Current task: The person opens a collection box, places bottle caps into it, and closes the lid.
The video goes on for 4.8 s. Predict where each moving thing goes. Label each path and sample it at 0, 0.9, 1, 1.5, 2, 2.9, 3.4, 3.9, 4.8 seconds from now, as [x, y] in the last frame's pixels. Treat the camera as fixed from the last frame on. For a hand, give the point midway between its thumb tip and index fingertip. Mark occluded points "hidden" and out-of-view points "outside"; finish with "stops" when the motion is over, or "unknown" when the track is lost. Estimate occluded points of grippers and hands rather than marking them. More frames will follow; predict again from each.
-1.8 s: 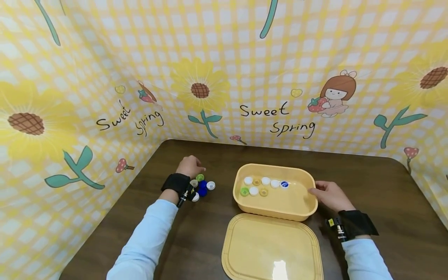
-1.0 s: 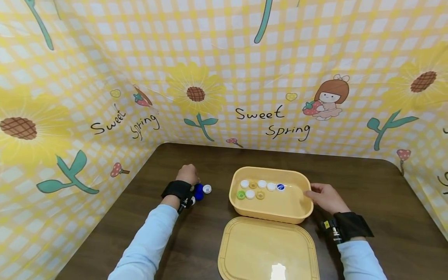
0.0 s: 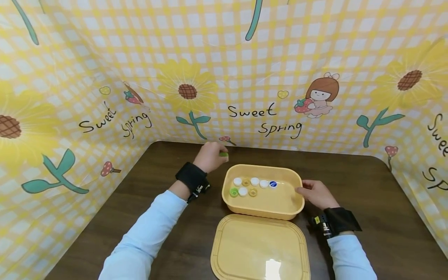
green bottle cap: [224, 156] [283, 179] [283, 181] [286, 186] [285, 187] stops
left hand: [222, 156] [278, 181] [279, 183] [278, 188] [277, 189] [229, 160] [187, 173] [172, 183] [178, 183]

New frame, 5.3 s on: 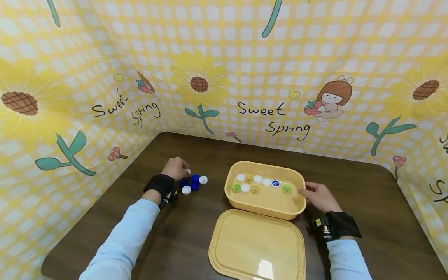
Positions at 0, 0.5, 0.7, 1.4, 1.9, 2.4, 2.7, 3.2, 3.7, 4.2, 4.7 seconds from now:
white bottle cap: [188, 171] [210, 157] [228, 156] [278, 171] [288, 189] [289, 199] stops
left hand: [183, 170] [206, 155] [224, 154] [272, 171] [280, 190] [284, 197] [286, 197] [286, 196] [287, 194] [269, 169] [210, 160]

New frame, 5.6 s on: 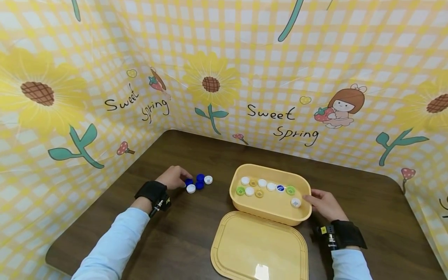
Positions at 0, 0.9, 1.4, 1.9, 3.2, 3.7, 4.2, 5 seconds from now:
blue bottle cap: [188, 182] [188, 179] [207, 169] [252, 172] [287, 195] stops
left hand: [182, 181] [182, 179] [203, 170] [248, 173] [279, 196] [278, 198] [278, 195] [235, 163]

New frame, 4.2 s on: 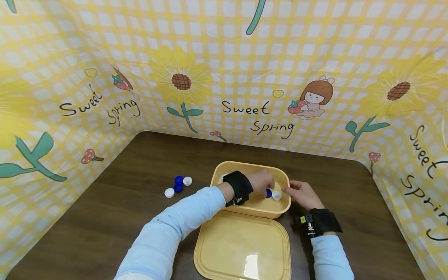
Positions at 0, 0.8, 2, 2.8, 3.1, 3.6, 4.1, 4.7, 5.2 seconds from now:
white bottle cap: [169, 193] hidden [170, 192] [168, 191] [169, 187] [184, 173] [214, 168] [248, 177] [257, 187]
left hand: [258, 191] [213, 162] [166, 192] [165, 192] [165, 187] [179, 174] [210, 169] [242, 179] [250, 189]

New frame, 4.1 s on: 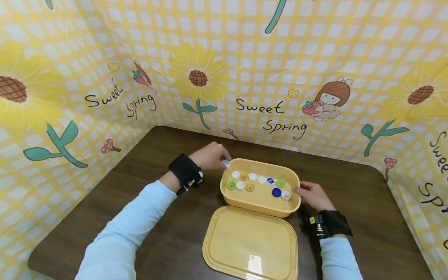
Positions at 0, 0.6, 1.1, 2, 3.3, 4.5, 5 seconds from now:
white bottle cap: [226, 164] [259, 175] [267, 185] [268, 189] stops
left hand: [222, 165] [252, 176] [260, 187] [258, 190] [256, 172] [191, 165] [196, 172]

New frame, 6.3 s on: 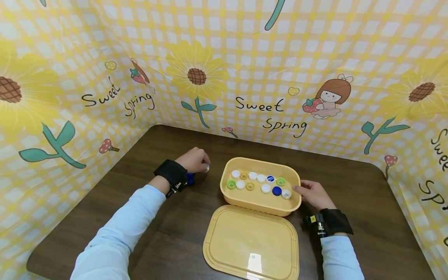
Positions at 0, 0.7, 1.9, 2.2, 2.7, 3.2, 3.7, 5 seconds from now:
white bottle cap: [206, 168] [241, 165] [286, 202] [287, 204] [287, 206] [288, 205] [284, 205] [284, 205]
left hand: [201, 168] [237, 166] [278, 201] [279, 204] [280, 205] [278, 202] [254, 173] [189, 172]

